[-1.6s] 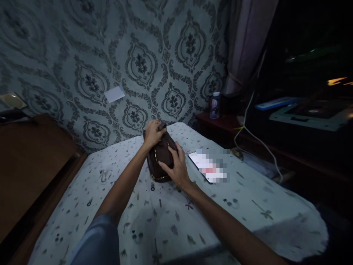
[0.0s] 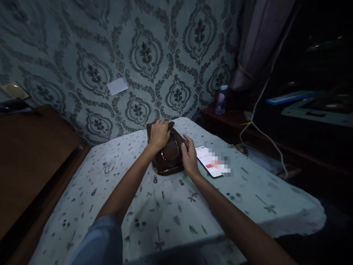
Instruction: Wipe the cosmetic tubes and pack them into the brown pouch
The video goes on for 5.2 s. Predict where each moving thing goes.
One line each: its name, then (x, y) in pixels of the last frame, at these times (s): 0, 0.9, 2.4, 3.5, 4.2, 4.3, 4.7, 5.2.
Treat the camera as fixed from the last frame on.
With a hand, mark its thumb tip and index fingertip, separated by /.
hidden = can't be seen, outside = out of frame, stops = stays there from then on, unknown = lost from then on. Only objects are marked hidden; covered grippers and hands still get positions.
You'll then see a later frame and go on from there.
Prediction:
left hand: (170, 127)/(171, 129) (155, 131)/(154, 133) (152, 134)/(157, 130) (171, 132)/(170, 128) (169, 131)/(170, 128) (169, 131)/(170, 129) (169, 132)/(171, 130) (171, 131)/(173, 130)
right hand: (182, 143)/(182, 134) (163, 156)/(164, 144) (164, 156)/(163, 143) (181, 147)/(181, 138) (172, 148)/(180, 138) (175, 146)/(179, 138) (181, 142)/(179, 139) (175, 144)/(179, 137)

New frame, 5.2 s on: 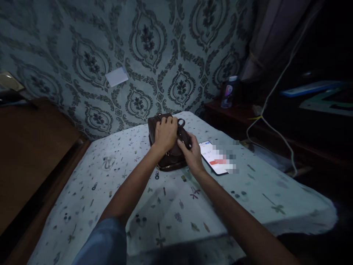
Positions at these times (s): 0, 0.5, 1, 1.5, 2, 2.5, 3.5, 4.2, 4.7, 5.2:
left hand: (174, 126)/(176, 124) (168, 123)/(168, 120) (162, 132)/(160, 124) (159, 129)/(160, 126) (160, 128)/(162, 126) (163, 134)/(166, 135) (177, 123)/(175, 126) (172, 132)/(172, 131) (160, 141)/(159, 143) (159, 144)/(160, 145)
right hand: (179, 140)/(183, 132) (173, 145)/(181, 130) (169, 146)/(177, 132) (169, 146)/(178, 131) (168, 147)/(178, 131) (168, 148)/(178, 131) (175, 148)/(176, 139) (170, 149)/(185, 133) (166, 152)/(182, 133) (166, 153)/(181, 133)

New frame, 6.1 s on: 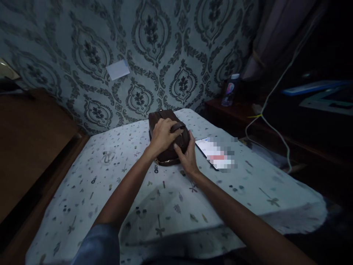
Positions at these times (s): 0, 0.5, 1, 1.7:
left hand: (181, 130)/(179, 131) (181, 132)/(179, 134) (169, 133)/(171, 131) (164, 139)/(164, 141)

